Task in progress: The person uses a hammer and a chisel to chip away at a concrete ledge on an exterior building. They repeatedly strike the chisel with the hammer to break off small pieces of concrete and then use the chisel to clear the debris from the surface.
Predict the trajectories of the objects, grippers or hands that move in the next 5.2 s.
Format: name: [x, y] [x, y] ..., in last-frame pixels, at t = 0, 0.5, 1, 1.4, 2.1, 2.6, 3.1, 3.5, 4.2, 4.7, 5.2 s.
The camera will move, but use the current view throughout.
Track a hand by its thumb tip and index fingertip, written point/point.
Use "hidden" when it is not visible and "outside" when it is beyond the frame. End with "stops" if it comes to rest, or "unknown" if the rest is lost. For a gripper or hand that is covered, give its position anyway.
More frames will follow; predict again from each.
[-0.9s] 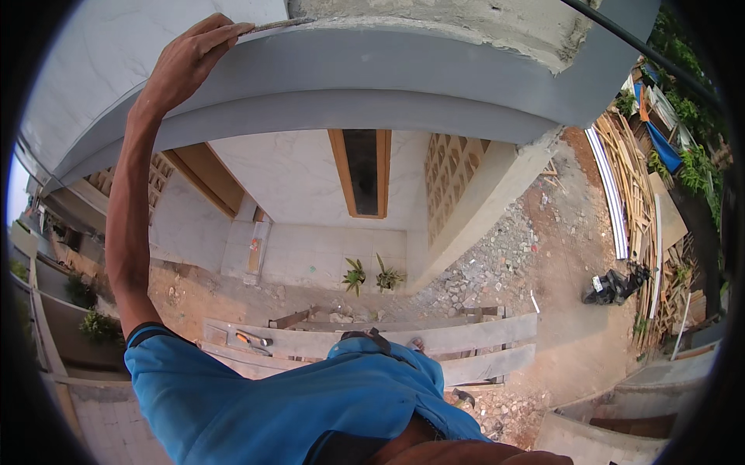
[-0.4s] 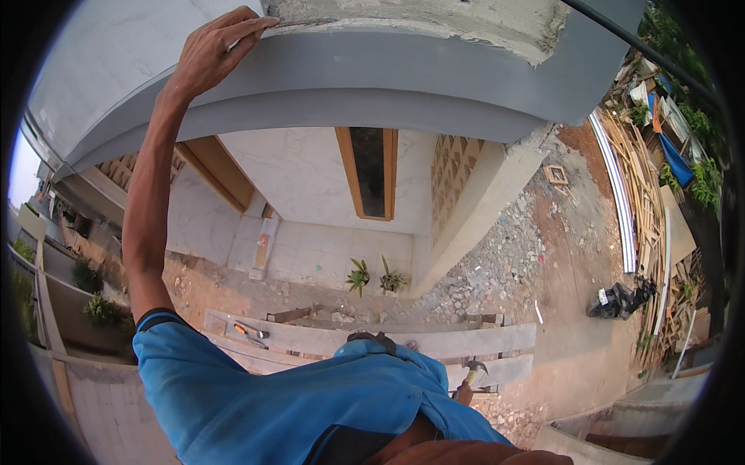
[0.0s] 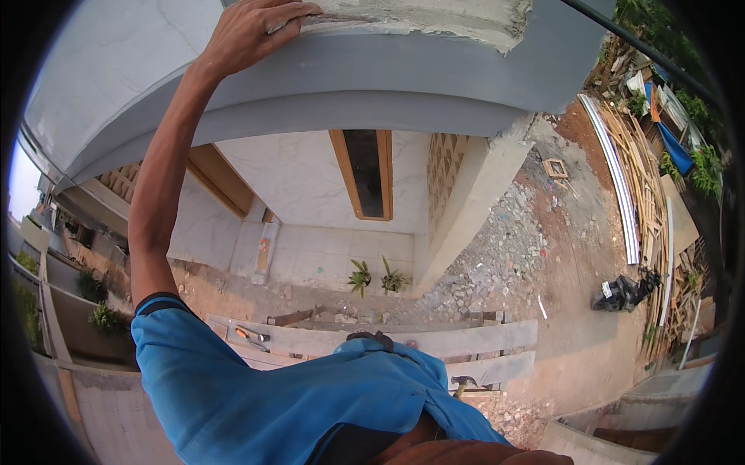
thin metal chisel: [321, 16] [355, 21] [398, 20] [403, 21] [448, 23] [420, 19] [393, 18] [238, 26] [225, 48] [335, 42] [420, 17]
claw hammer with yellow handle: [462, 386] [461, 390] [457, 389] [454, 404] [448, 399] [447, 397] [435, 400] [428, 393] [422, 397] [418, 400] [379, 423]
left hand: [291, 23]/[311, 12] [322, 30]/[345, 19] [359, 28]/[381, 17] [371, 31]/[389, 21] [424, 31]/[443, 18] [426, 29]/[432, 18] [377, 13]/[382, 8] [209, 37]/[216, 32] [205, 58]/[209, 51] [303, 44]/[311, 34] [388, 32]/[394, 16]
right hand: [462, 381]/[451, 393] [461, 385]/[449, 396] [454, 392]/[443, 402] [455, 391]/[443, 401] [450, 394]/[437, 403] [447, 394]/[434, 403] [438, 394]/[425, 403] [430, 389]/[418, 398] [425, 385]/[415, 394] [414, 399]/[403, 406] [371, 421]/[363, 426]

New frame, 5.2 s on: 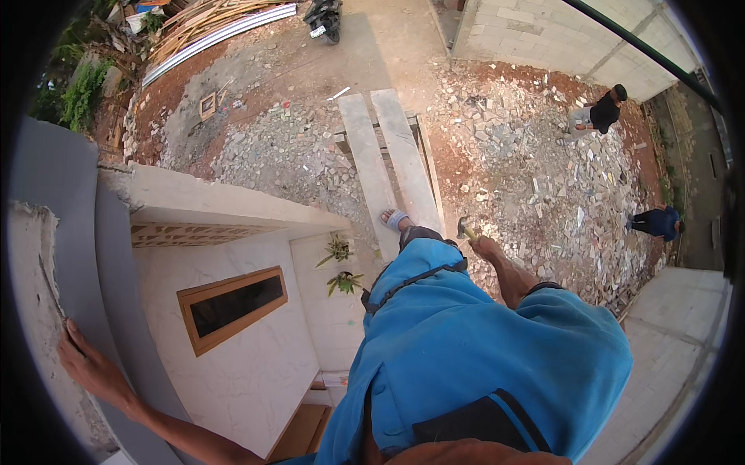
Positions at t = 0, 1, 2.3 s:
claw hammer with yellow handle: [468, 231] [470, 232] [445, 192]
left hand: [71, 328]/[62, 322] [68, 307]/[53, 314] [60, 292]/[64, 307]
right hand: [468, 241]/[477, 246] [471, 247]/[473, 253] [449, 205]/[457, 206]

